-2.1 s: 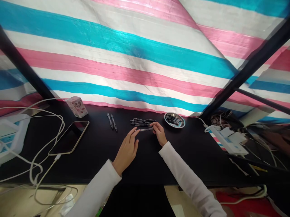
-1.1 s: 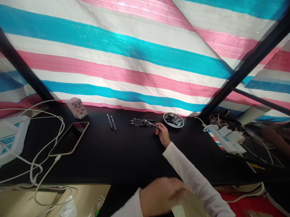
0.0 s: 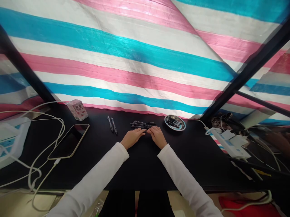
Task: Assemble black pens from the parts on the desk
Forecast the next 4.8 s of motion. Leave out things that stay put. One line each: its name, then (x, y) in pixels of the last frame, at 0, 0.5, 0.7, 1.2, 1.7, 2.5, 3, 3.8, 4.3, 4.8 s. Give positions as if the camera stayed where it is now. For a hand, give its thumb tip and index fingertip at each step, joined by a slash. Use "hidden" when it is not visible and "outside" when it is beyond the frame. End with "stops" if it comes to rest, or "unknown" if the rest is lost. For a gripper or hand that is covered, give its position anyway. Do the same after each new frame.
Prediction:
left hand: (144, 134)/(146, 130) (143, 133)/(145, 131) (144, 134)/(145, 129) (144, 134)/(146, 128) (142, 132)/(144, 127) (139, 131)/(142, 128) (136, 131)/(140, 129) (141, 132)/(141, 132) stops
right hand: (148, 131)/(147, 134) (146, 134)/(146, 130) (147, 132)/(147, 131) (147, 133)/(147, 129) (153, 131)/(152, 132) (160, 130)/(158, 128) (159, 131)/(157, 129) (155, 130)/(153, 128) (155, 130)/(154, 128) (150, 132)/(149, 133)

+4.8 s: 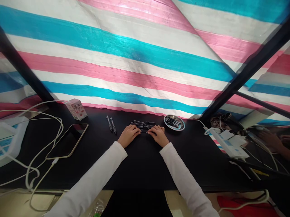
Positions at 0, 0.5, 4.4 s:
black pen with clear barrel: (113, 125) (113, 125) (145, 128)
left hand: (140, 132)/(140, 132) (144, 136)/(146, 129) (125, 153)/(126, 150)
right hand: (149, 132)/(149, 132) (173, 124)/(173, 121) (153, 129)/(153, 129)

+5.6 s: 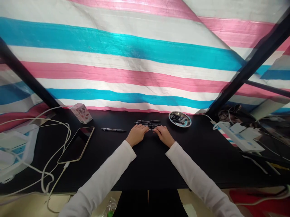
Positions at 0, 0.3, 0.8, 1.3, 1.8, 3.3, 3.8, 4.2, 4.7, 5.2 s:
right hand: (154, 130)/(154, 133) (153, 132)/(153, 130) (154, 131)/(153, 131) (154, 131)/(152, 131) (152, 133)/(151, 128) (160, 127)/(158, 126) (159, 127)/(157, 126) (158, 127)/(156, 127) (153, 132)/(151, 131) (158, 129)/(156, 127)

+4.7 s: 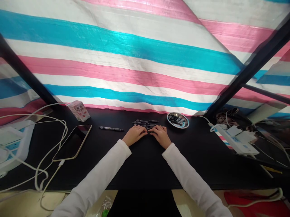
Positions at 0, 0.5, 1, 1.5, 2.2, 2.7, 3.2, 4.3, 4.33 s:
black pen with clear barrel: (111, 128) (111, 128) (111, 128) (111, 128) (111, 128) (111, 128) (129, 135) (150, 132) (150, 132)
left hand: (147, 133)/(146, 133) (142, 130)/(141, 131) unknown

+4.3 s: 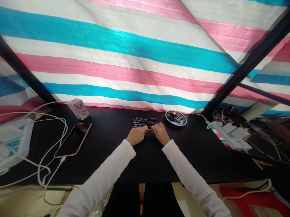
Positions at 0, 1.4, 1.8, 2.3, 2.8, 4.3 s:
left hand: (145, 131)/(146, 133) (144, 129)/(143, 130) (144, 128)/(143, 129) (142, 126)/(144, 126) (145, 131)/(145, 127) (142, 131)/(141, 132)
right hand: (152, 127)/(152, 131) (150, 129)/(148, 129) (152, 129)/(151, 128) (159, 126)/(156, 124) (158, 126)/(154, 123) (155, 127)/(155, 128)

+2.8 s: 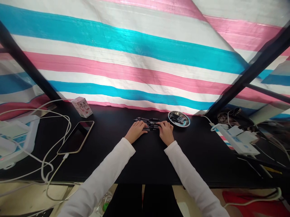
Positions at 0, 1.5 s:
left hand: (147, 131)/(147, 127) (144, 131)/(143, 132)

